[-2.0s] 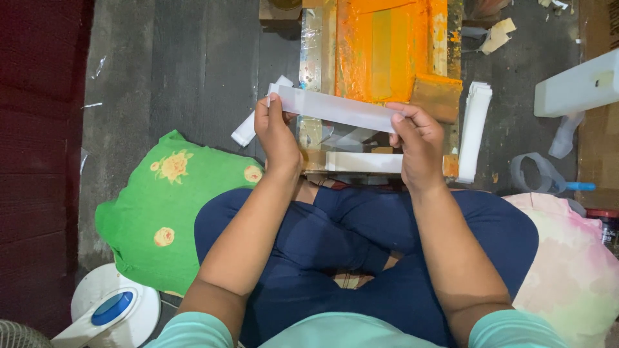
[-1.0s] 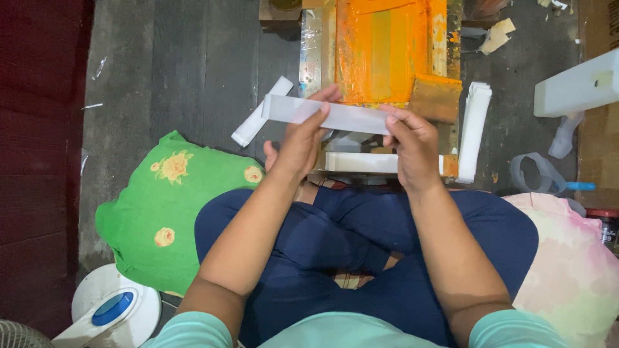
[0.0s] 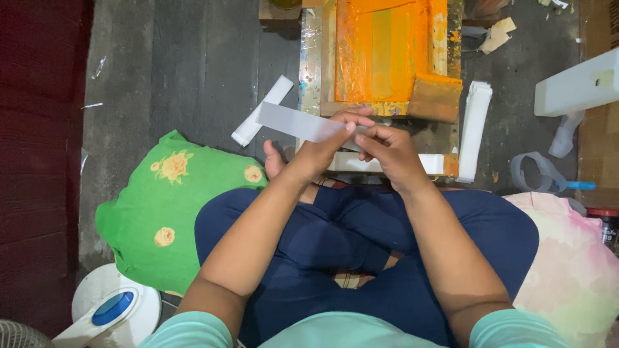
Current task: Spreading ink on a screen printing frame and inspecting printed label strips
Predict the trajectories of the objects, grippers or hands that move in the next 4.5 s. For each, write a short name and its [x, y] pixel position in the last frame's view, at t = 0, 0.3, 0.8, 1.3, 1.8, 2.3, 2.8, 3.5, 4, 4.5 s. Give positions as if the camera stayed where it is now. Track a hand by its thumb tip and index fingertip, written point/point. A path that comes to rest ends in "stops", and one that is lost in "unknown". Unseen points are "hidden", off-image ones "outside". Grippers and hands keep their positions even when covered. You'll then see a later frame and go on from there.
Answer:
translucent white label strip: [308, 127] [306, 132] [308, 131] [319, 136] [315, 136] [317, 136] [311, 130] [326, 129] [340, 125] [359, 121]
left hand: [351, 124]/[370, 124] [358, 131]/[375, 129] [353, 121]/[368, 121] [359, 130]/[376, 132] [358, 126]/[375, 129] [357, 127]/[374, 129] [349, 120]/[369, 115] [344, 117]/[361, 109] stops
right hand: [356, 139]/[356, 145] [348, 141]/[354, 145] [358, 138]/[359, 142] [352, 140]/[352, 141] [351, 140]/[352, 138] [353, 139]/[353, 140] [365, 130]/[369, 137] [386, 118]/[386, 123] [403, 110]/[401, 113] [425, 105]/[421, 106]

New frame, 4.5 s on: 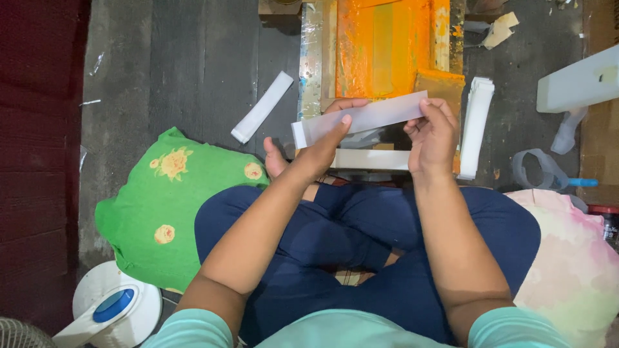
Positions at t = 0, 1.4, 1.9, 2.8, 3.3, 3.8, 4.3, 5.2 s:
translucent white label strip: [360, 118] [402, 112] [408, 117] [420, 132] [393, 126] [327, 140] [283, 139] [259, 106]
left hand: [347, 114]/[363, 102] [345, 113]/[353, 105] [357, 118]/[355, 110] [365, 159]/[369, 158] [339, 147]/[345, 147] [276, 146]/[278, 138] [244, 140]/[246, 135] [231, 131]/[240, 125]
right hand: [427, 102]/[422, 103] [476, 95]/[469, 101] [482, 96]/[472, 97] [482, 82]/[474, 94] [453, 87]/[450, 99] [377, 136]/[380, 132] [331, 142]/[328, 134] [282, 73]/[271, 63]

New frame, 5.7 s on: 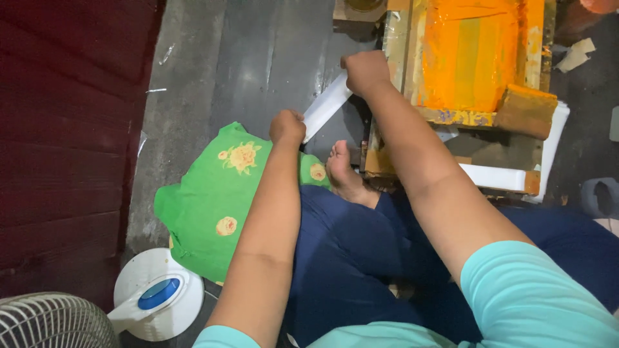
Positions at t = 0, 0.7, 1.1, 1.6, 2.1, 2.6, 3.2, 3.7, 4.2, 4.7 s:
left hand: [296, 126]/[301, 121] [294, 127]/[298, 126] [293, 127]/[297, 123] [291, 124]/[294, 122] [309, 145]/[296, 128] [302, 143]/[291, 130] [303, 145]/[294, 130] [304, 144]/[294, 130] [308, 140]/[293, 129] [310, 140]/[292, 130]
right hand: [356, 74]/[348, 66] [357, 78]/[352, 76] [357, 80]/[349, 76] [357, 83]/[353, 79] [360, 88]/[360, 84] [360, 98]/[351, 83] [361, 98]/[350, 84] [360, 102]/[350, 85] [358, 96]/[352, 86] [356, 95]/[350, 85]

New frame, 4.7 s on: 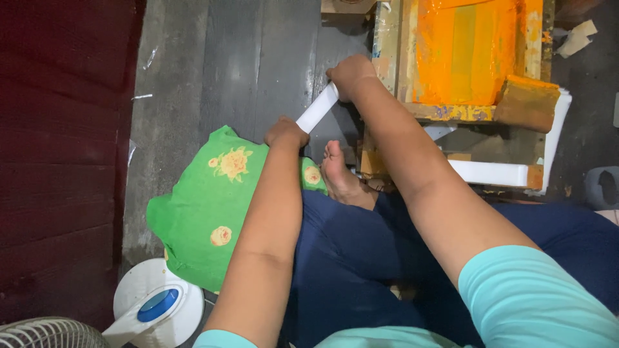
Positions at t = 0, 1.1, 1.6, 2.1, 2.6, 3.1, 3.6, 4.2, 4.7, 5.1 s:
translucent white label strip: [317, 108] [342, 133] stops
left hand: [302, 138]/[283, 128] [345, 116]/[326, 97] [438, 196]/[445, 158] [433, 214]/[440, 177] [432, 200]/[437, 174] [431, 198]/[439, 172] [431, 198]/[435, 171] [432, 199]/[437, 174] [430, 198]/[436, 176] [431, 199]/[432, 176]
right hand: [347, 90]/[340, 79] [393, 133]/[381, 98] [493, 184]/[543, 123] [476, 201]/[474, 160] [472, 198]/[470, 168] [476, 195]/[470, 172] [477, 195]/[472, 172] [476, 194]/[473, 173] [477, 193]/[474, 172] [477, 189]/[478, 175]

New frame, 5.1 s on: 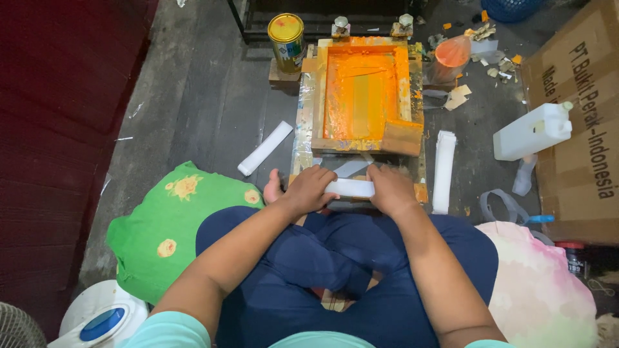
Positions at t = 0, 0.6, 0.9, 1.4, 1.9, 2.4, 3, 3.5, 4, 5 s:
translucent white label strip: [352, 188] [353, 187] [353, 185] [354, 186] [356, 181] [361, 137] [366, 146] [375, 148] [391, 150] [376, 151]
left hand: [337, 197]/[335, 179] [337, 197]/[331, 183] [338, 195]/[331, 184] [339, 195]/[330, 186] [339, 186]/[327, 178] [313, 136]/[318, 137] [315, 139]/[318, 142] [328, 145]/[325, 149] [343, 158]/[338, 165] [330, 149]/[325, 156]
right hand: [375, 192]/[374, 181] [375, 192]/[374, 182] [375, 193]/[374, 182] [375, 194]/[374, 183] [385, 179]/[382, 174] [408, 136]/[414, 131] [365, 144]/[363, 147] [360, 145]/[362, 136] [349, 154]/[349, 143] [360, 149]/[362, 140]

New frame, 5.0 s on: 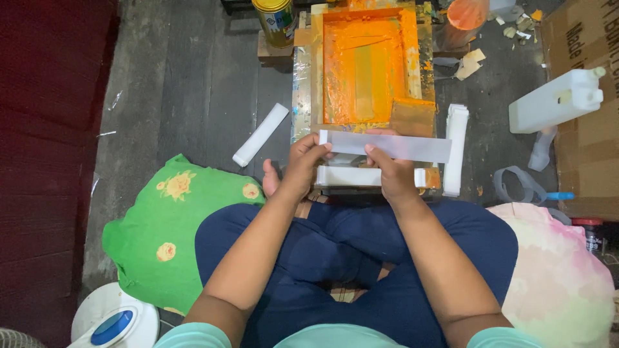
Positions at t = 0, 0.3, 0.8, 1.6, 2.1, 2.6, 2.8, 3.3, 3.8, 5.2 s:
translucent white label strip: [385, 146] [369, 141] [344, 136] [330, 132] [329, 130] [323, 132] [314, 137] [294, 155] [292, 151] [334, 146]
left hand: [331, 145]/[326, 153] [316, 137]/[315, 146] [291, 131]/[295, 138] [278, 126]/[280, 134] [280, 123]/[283, 129] [317, 132]/[323, 116] [330, 144]/[337, 120] [347, 157]/[363, 139] [352, 143]/[365, 141] [333, 134]/[350, 130]
right hand: [366, 145]/[368, 132] [372, 142]/[373, 129] [375, 140]/[376, 127] [382, 137]/[376, 127] [385, 136]/[379, 126] [378, 138]/[373, 128] [370, 143]/[366, 136] [347, 158]/[347, 157] [344, 155]/[345, 155] [387, 135]/[387, 138]

